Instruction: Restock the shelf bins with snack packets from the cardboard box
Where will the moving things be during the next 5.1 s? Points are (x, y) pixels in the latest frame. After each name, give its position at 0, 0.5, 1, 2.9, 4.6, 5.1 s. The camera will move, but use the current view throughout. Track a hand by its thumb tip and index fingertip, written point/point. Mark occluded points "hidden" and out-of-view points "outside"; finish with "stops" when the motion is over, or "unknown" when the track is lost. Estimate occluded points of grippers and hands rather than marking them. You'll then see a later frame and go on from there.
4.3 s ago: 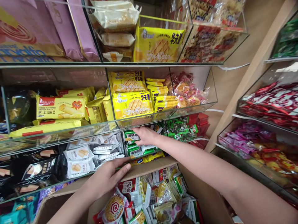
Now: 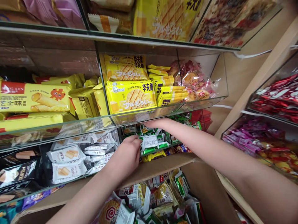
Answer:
left hand: (138, 146)/(143, 143) (138, 139)/(137, 132) (134, 145)/(133, 135) (130, 144)/(130, 137) (137, 152)/(139, 140) (141, 161)/(141, 149)

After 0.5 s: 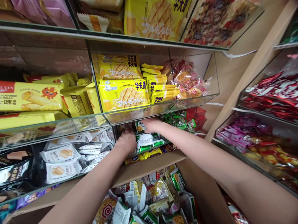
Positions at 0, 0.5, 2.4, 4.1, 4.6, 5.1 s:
left hand: (134, 138)/(133, 130) (129, 144)/(129, 133) (125, 142)/(126, 135) (133, 150)/(135, 139) (137, 159)/(136, 148) (136, 158)/(136, 145)

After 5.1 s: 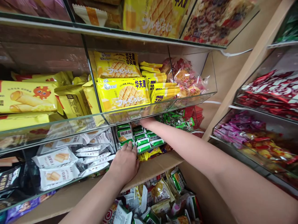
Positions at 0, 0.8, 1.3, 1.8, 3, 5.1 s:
green and white cracker packet: hidden outside outside (141, 199) (126, 140) (127, 139)
left hand: (136, 160)/(136, 146) (137, 160)/(142, 148) outside/(153, 221) (143, 201)/(138, 184) unknown

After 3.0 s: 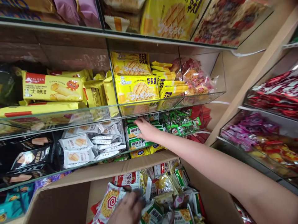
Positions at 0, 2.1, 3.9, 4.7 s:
green and white cracker packet: (183, 217) (183, 217) (179, 220) (165, 194)
right hand: (137, 136)/(133, 123) (140, 146)/(137, 140) outside/(174, 211) (171, 201)/(166, 181)

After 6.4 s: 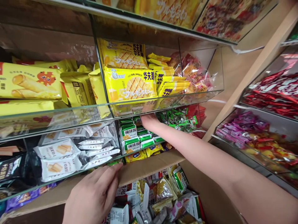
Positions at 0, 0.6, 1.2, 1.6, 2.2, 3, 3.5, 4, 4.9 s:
green and white cracker packet: (180, 179) (180, 179) (178, 175) (177, 172) (162, 202) hidden hidden hidden hidden
left hand: (118, 176)/(121, 165) (116, 177)/(120, 167) (125, 217)/(138, 206) outside/(156, 215) (169, 216)/(152, 193) (125, 195)/(130, 180) (124, 190)/(132, 183) outside/(136, 218) (148, 206)/(160, 211)
right hand: (142, 118)/(136, 114) (146, 120)/(139, 113) (182, 181)/(172, 179) (180, 178)/(178, 174) (171, 222)/(159, 202) (153, 117)/(149, 113) (148, 109)/(145, 106) (179, 188)/(182, 193) (193, 221)/outside

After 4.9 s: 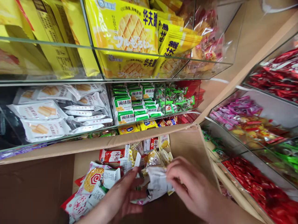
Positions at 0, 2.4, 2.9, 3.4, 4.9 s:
green and white cracker packet: (122, 193) (122, 193) (122, 193) (122, 193) (152, 100)
right hand: (175, 177)/(171, 183) (138, 97)/(130, 88) (140, 103)/(131, 85) (136, 155)/(125, 155) (156, 100)/(157, 94)

